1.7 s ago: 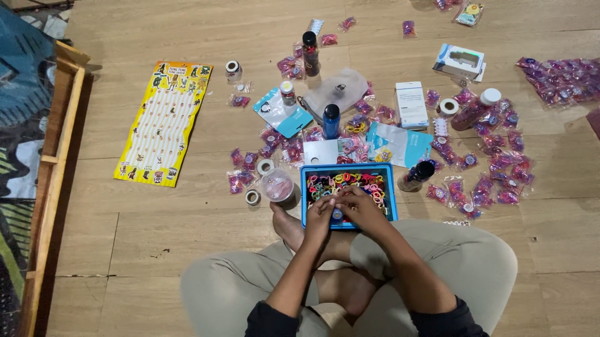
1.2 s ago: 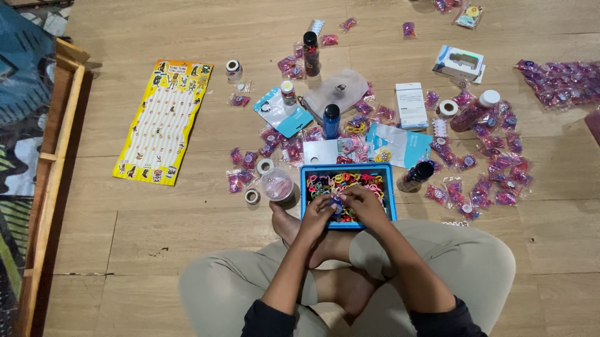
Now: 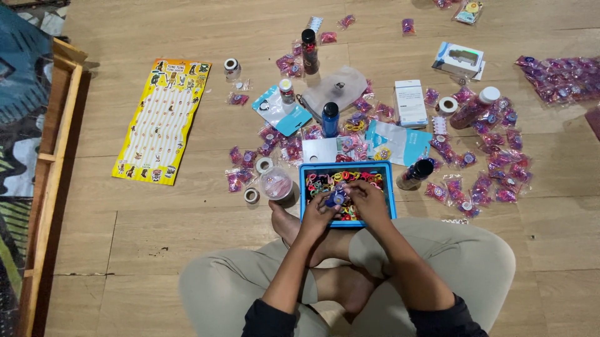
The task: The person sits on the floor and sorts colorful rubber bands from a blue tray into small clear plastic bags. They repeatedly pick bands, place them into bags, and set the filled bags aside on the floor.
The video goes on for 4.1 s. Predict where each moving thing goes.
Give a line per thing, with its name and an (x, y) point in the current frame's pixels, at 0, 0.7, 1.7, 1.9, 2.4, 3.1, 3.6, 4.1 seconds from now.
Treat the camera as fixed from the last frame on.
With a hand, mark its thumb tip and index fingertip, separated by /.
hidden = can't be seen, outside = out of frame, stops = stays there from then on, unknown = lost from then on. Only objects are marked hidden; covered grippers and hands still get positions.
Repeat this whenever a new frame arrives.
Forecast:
small clear bag of blue rubber bands: (336, 198) (336, 198) (332, 205) (331, 203) (328, 208) (328, 206) (325, 195) (336, 150)
left hand: (340, 207)/(334, 192) (332, 200)/(330, 196) (333, 201)/(330, 197) (332, 201)/(328, 196) (323, 195)/(320, 200) (318, 193)/(319, 194) (320, 193)/(316, 186) (273, 194)/(269, 185)
right hand: (348, 189)/(345, 185) (346, 187)/(344, 186) (338, 198)/(336, 194) (338, 198)/(335, 188) (333, 199)/(331, 196) (329, 201)/(328, 195) (329, 203)/(331, 193) (356, 173)/(362, 158)

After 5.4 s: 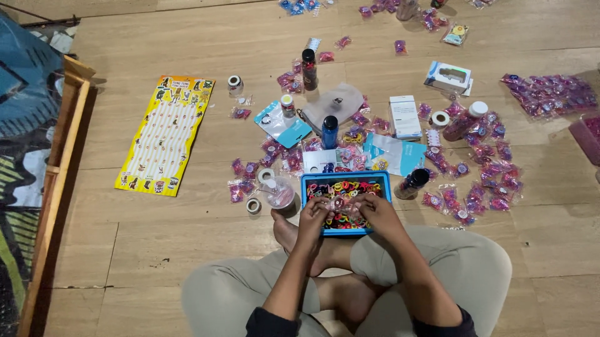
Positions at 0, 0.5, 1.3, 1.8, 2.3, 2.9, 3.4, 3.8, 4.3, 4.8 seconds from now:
small clear bag for red rubber bands: (341, 205) (341, 206) (338, 205) (339, 206) (339, 210) (333, 211) (323, 206) (320, 205) (329, 213) (321, 209)
left hand: (327, 205)/(327, 200) (333, 211)/(337, 203) (327, 210)/(319, 186) (328, 209)/(329, 199) (348, 221)/(332, 190) (340, 217)/(333, 203) (331, 207)/(325, 199) (318, 201)/(318, 196) (339, 217)/(332, 202) (331, 213)/(322, 199)
right hand: (359, 205)/(352, 200) (353, 203)/(346, 199) (352, 199)/(345, 195) (351, 199)/(343, 194) (347, 206)/(342, 199) (336, 213)/(334, 219) (351, 199)/(348, 198) (358, 206)/(355, 200) (346, 208)/(344, 198) (356, 209)/(353, 206)

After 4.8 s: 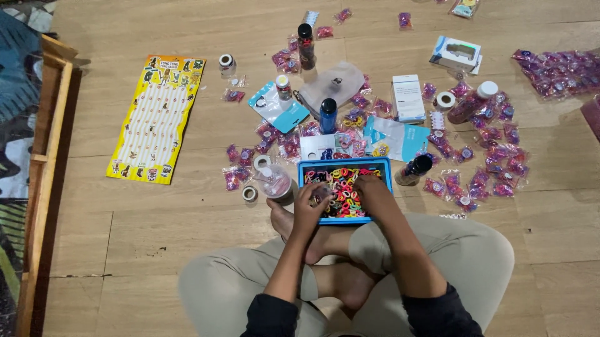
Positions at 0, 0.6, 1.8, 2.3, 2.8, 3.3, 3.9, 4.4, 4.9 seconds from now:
small clear bag for red rubber bands: (322, 194) (319, 193) (324, 195) (320, 193) (309, 192) (310, 192) (312, 190) (314, 192) (317, 191)
left hand: (331, 198)/(322, 183) (327, 194)/(319, 183) (335, 200)/(326, 187) (332, 198)/(323, 183) (316, 189)/(310, 180) (316, 190)/(311, 180) (317, 190)/(312, 180) (323, 192)/(316, 182) (326, 194)/(318, 184)
right hand: (357, 192)/(354, 190) (343, 211)/(343, 203) (342, 188)/(339, 179) (357, 176)/(354, 172) (337, 199)/(335, 191) (368, 199)/(364, 176) (363, 181)/(361, 178) (359, 192)/(359, 189) (352, 184)/(348, 182)

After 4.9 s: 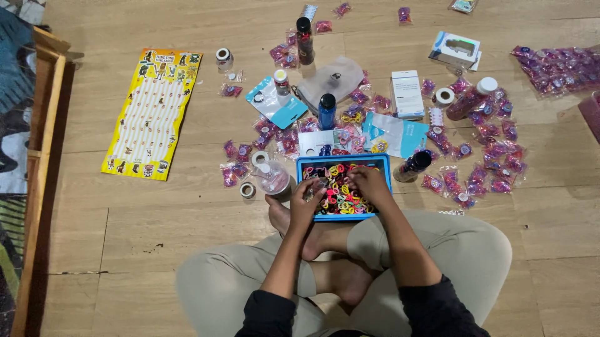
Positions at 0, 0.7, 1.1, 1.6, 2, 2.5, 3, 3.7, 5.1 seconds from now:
small clear bag for red rubber bands: (317, 187) (328, 193) (327, 193) (323, 193) (322, 191) (322, 189) (322, 197) (317, 194) (346, 135)
left hand: (326, 190)/(318, 179) (335, 199)/(328, 185) (336, 199)/(329, 184) (333, 195)/(326, 182) (332, 194)/(325, 181) (326, 191)/(323, 184) (317, 185)/(326, 186) (314, 184)/(318, 181) (355, 138)/(353, 131)
right hand: (351, 180)/(348, 179) (335, 188)/(334, 183) (339, 180)/(336, 181) (350, 178)/(345, 175) (333, 186)/(330, 181) (335, 178)/(328, 180) (331, 194)/(327, 180) (333, 214)/(335, 211) (337, 212)/(336, 212)

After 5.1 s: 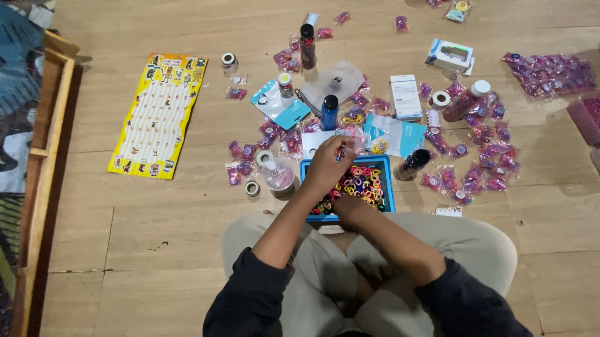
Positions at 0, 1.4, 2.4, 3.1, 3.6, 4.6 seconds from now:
small clear bag for red rubber bands: (349, 147) (341, 163) (342, 153) stops
left hand: (359, 150)/(355, 142) (349, 164)/(346, 161) (349, 152)/(348, 143) (331, 143)/(342, 143) (335, 143)/(345, 143) (337, 146)/(344, 145)
right hand: (341, 219)/(340, 219) (347, 205)/(352, 207) (357, 175)/(353, 173) (364, 211)/(364, 188) (360, 192)/(370, 193) (369, 193)/(372, 196)

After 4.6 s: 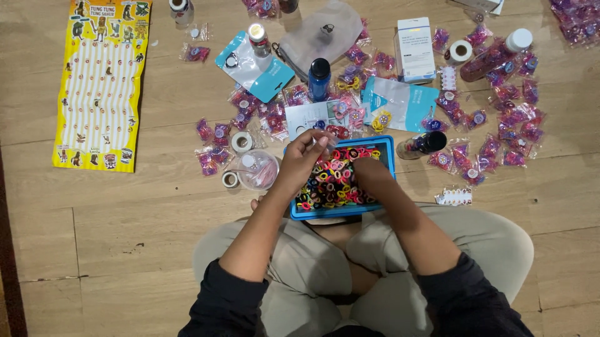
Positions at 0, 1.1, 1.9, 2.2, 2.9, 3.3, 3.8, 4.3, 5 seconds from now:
small clear bag for red rubber bands: (327, 145) (344, 175) (331, 172) (326, 170) (326, 172) (326, 166) (327, 158) (329, 149) (318, 150)
left hand: (323, 137)/(331, 133) (344, 183)/(342, 184) (315, 182)/(318, 177) (312, 179)/(316, 174) (316, 177)/(319, 173) (316, 173)/(318, 166) (321, 171)/(319, 168) (324, 134)/(336, 137) (310, 131)/(329, 131)
right hand: (359, 171)/(362, 174) (370, 171)/(368, 177) (362, 181)/(369, 181) (337, 187)/(335, 174) (364, 183)/(365, 187) (358, 179)/(356, 180) (344, 173)/(351, 154) (312, 186)/(319, 170) (330, 190)/(328, 172)

